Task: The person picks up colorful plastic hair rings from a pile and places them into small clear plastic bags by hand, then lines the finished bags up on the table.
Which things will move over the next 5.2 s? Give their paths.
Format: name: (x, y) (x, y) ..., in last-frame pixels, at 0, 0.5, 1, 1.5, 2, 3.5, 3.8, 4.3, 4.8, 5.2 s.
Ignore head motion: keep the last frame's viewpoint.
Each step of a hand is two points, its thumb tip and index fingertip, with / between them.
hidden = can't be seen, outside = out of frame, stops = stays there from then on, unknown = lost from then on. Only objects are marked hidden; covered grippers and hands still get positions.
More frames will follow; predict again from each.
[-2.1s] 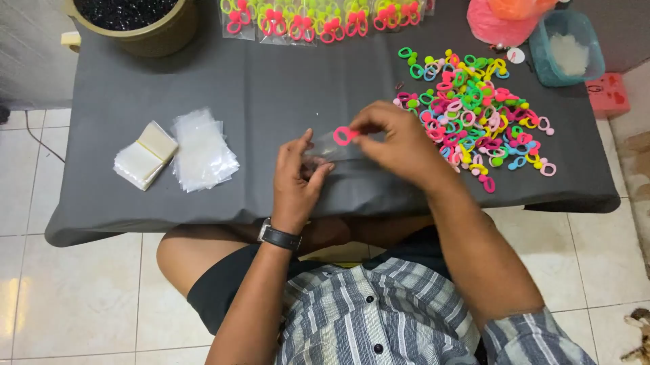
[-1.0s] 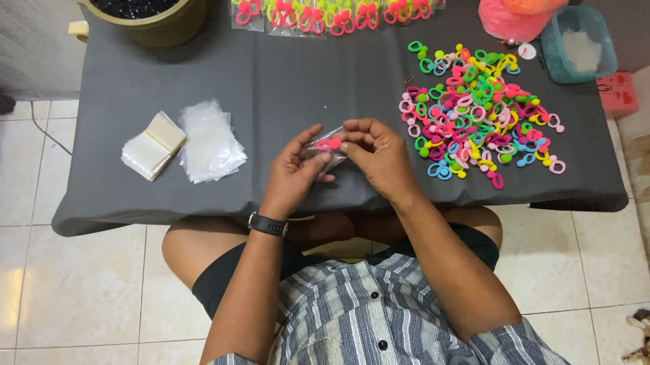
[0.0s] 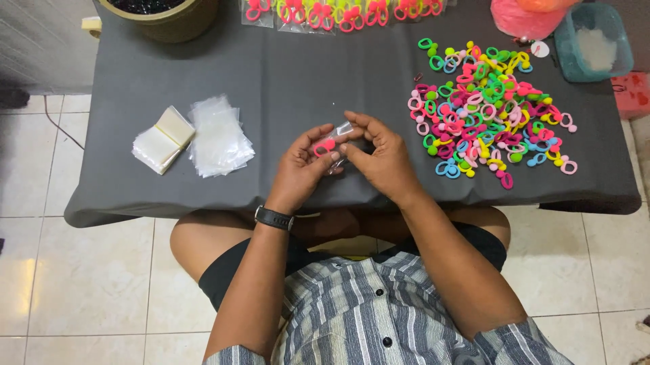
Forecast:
small clear plastic bag: (337, 142) (333, 138) (340, 129) (346, 127) (348, 126) (349, 128) (344, 130) (340, 142) (335, 153) (342, 152)
pink hair ring: (324, 147) (318, 142) (324, 133) (329, 130) (331, 130) (332, 131) (328, 134) (324, 145) (324, 150) (329, 151)
pink hair ring: hidden hidden hidden hidden hidden (527, 86) (538, 86) (406, 118) (343, 147) (343, 157)
green hair ring: (428, 46) (428, 46) (428, 46) (428, 46) (474, 27) (500, 52) stops
left hand: (338, 155)/(329, 124) (327, 147)/(326, 128) (327, 146)/(325, 129) (328, 144)/(328, 128) (329, 144)/(328, 128) (326, 143)/(326, 127) (323, 142)/(323, 126) (336, 150)/(326, 128) stops
right hand: (343, 147)/(345, 113) (412, 77)/(424, 73) (488, 38)/(479, 43) (465, 41)/(466, 25) (492, 38)/(478, 34) (530, 100)/(528, 89) (535, 97)/(532, 80) (405, 122)/(413, 99) (353, 148)/(348, 135) (352, 156)/(347, 143)

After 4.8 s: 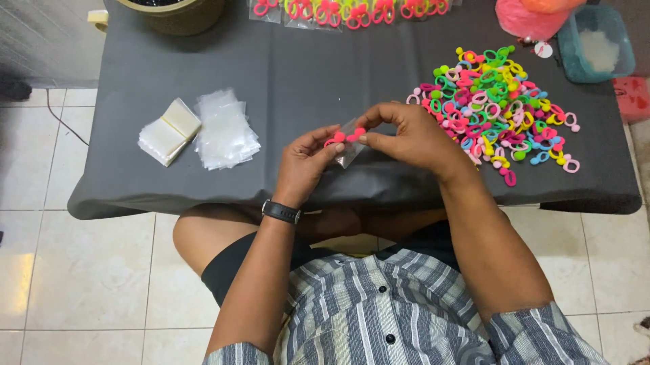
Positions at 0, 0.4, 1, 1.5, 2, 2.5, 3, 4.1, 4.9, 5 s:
small clear plastic bag: (346, 142) (350, 142) (345, 135) (344, 131) (358, 82) (303, 23) (264, 1) stops
pink hair ring: (334, 140) (337, 141) (333, 138) (330, 136) (347, 90) (296, 32) (259, 12) stops
pink hair ring: (355, 135) (351, 148) (345, 151) (344, 146) (362, 91) (309, 33) (270, 12) stops
small clear plastic bag: hidden hidden hidden hidden hidden hidden hidden (229, 112) (238, 110) (304, 137)
left hand: (345, 144)/(337, 124) (343, 145)/(340, 126) (340, 146)/(334, 120) (340, 146)/(332, 118) (333, 142)/(316, 111) (339, 142)/(341, 122) (337, 141)/(340, 121) (253, 134)/(242, 115) (253, 121)/(252, 108) (313, 130)/(308, 123)
right hand: (361, 141)/(356, 128) (359, 149)/(355, 137) (352, 150)/(350, 137) (357, 133)/(357, 103) (370, 89)/(372, 86) (315, 27)/(316, 26) (277, 6)/(276, 6) (354, 157)/(348, 151) (358, 154)/(354, 146) (355, 151)/(356, 134)

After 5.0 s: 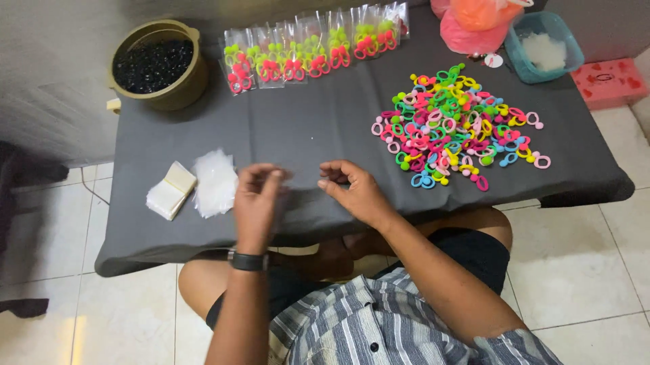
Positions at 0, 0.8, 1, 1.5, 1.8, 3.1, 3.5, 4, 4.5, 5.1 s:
small clear plastic bag: (274, 180) (337, 158) (332, 152) (330, 156) (331, 156) (325, 158) (327, 156) (330, 152) (325, 158) (316, 151)
left hand: (281, 173)/(276, 168) (327, 155)/(325, 150) (323, 151)/(323, 147) (322, 155)/(317, 147) (327, 163)/(314, 142) (314, 153)/(320, 156) (327, 164)/(324, 146) (316, 152)/(329, 138) (315, 156)/(322, 137) (320, 165)/(302, 136)
right hand: (321, 185)/(320, 169) (353, 145)/(357, 137) (343, 154)/(348, 145) (340, 151)/(345, 149) (342, 148)/(346, 148) (341, 159)/(346, 148) (336, 158)/(336, 147) (336, 151)/(331, 148) (331, 163)/(318, 162) (395, 134)/(392, 121)

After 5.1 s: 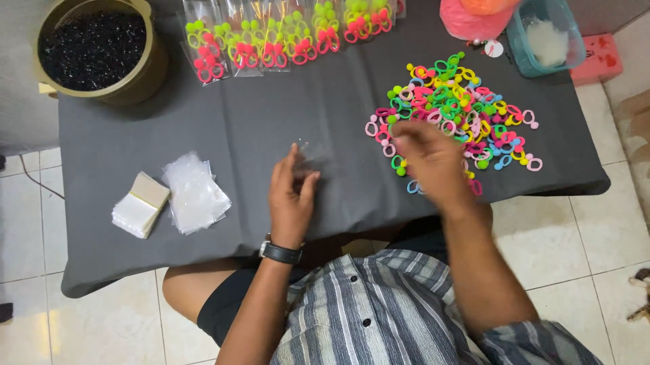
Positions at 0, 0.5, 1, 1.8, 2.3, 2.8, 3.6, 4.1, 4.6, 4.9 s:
pink hair ring: (507, 137) (503, 133) (393, 129) (306, 170) (309, 170) (299, 165) (294, 167) stops
left hand: (313, 175)/(293, 145) (311, 172)/(288, 144) (322, 179)/(301, 147) (317, 180)/(297, 149) (314, 178)/(299, 152) (310, 174)/(297, 150) (305, 171)/(299, 158) (301, 173)/(300, 165) (302, 174)/(300, 163) (303, 175)/(298, 168)
right hand: (397, 145)/(394, 132) (508, 133)/(513, 131) (400, 136)/(410, 121) (320, 175)/(315, 160) (321, 175)/(314, 160) (316, 167)/(308, 157) (410, 134)/(409, 125) (438, 125)/(439, 118) (442, 119)/(443, 105) (451, 121)/(446, 109)

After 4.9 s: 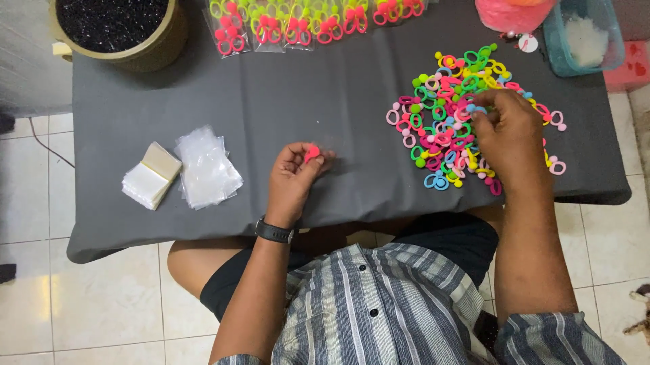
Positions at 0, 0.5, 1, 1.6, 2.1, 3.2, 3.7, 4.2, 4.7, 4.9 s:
small clear plastic bag: (324, 151) (331, 145) (336, 155) (336, 160) (338, 159) (332, 141) (285, 54) (256, 26) (258, 32) (258, 32)
pink hair ring: (312, 153) (317, 150) (322, 154) (326, 157) (326, 158) (323, 149) (279, 63) (252, 35) stops
pink hair ring: (465, 107) (415, 117) (352, 129) (344, 154) (342, 165) (336, 148) (293, 63) (264, 33) (264, 41) (264, 41)
left hand: (319, 159)/(315, 152) (324, 159)/(317, 139) (329, 162)/(322, 141) (333, 164)/(328, 146) (333, 162)/(329, 145) (329, 159)/(322, 141) (304, 170)/(300, 151) stops
right hand: (479, 116)/(475, 102) (483, 111)/(476, 104) (352, 127)/(357, 121) (345, 162)/(341, 153) (343, 167)/(336, 160) (346, 143)/(347, 110) (302, 62)/(304, 63) (277, 32)/(273, 36) (287, 69)/(290, 63) (305, 124)/(303, 118)

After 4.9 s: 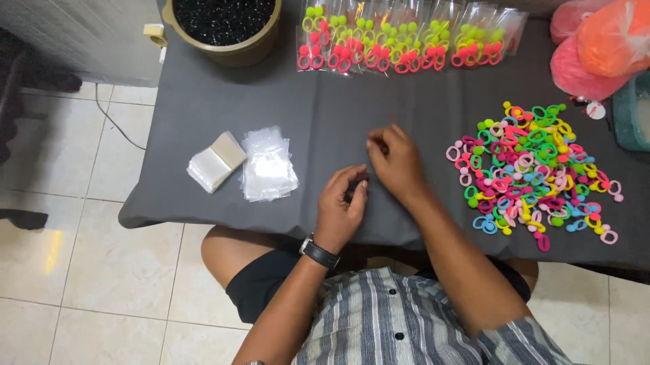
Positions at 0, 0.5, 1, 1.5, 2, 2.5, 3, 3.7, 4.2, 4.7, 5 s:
small clear plastic bag: hidden (271, 155) (316, 184) (413, 193) (413, 214) (425, 187) (427, 193) (420, 191) (421, 191) (418, 194) (416, 198)
left hand: (363, 183)/(365, 168) (285, 180)/(275, 168) (324, 175)/(326, 169) (409, 191)/(410, 181) (416, 202)/(408, 209) (417, 194)/(417, 184) (417, 192)/(417, 195) (401, 183)/(407, 185) (400, 187)/(406, 189) (399, 184)/(410, 181) (408, 198)/(413, 171)
right hand: (370, 143)/(370, 137) (385, 192)/(382, 189) (385, 198)/(387, 180) (423, 188)/(421, 194) (419, 212)/(414, 190) (436, 190)/(448, 178) (435, 194)/(448, 198) (439, 189)/(436, 186) (450, 178)/(438, 184) (441, 176)/(431, 180) (415, 202)/(408, 198)

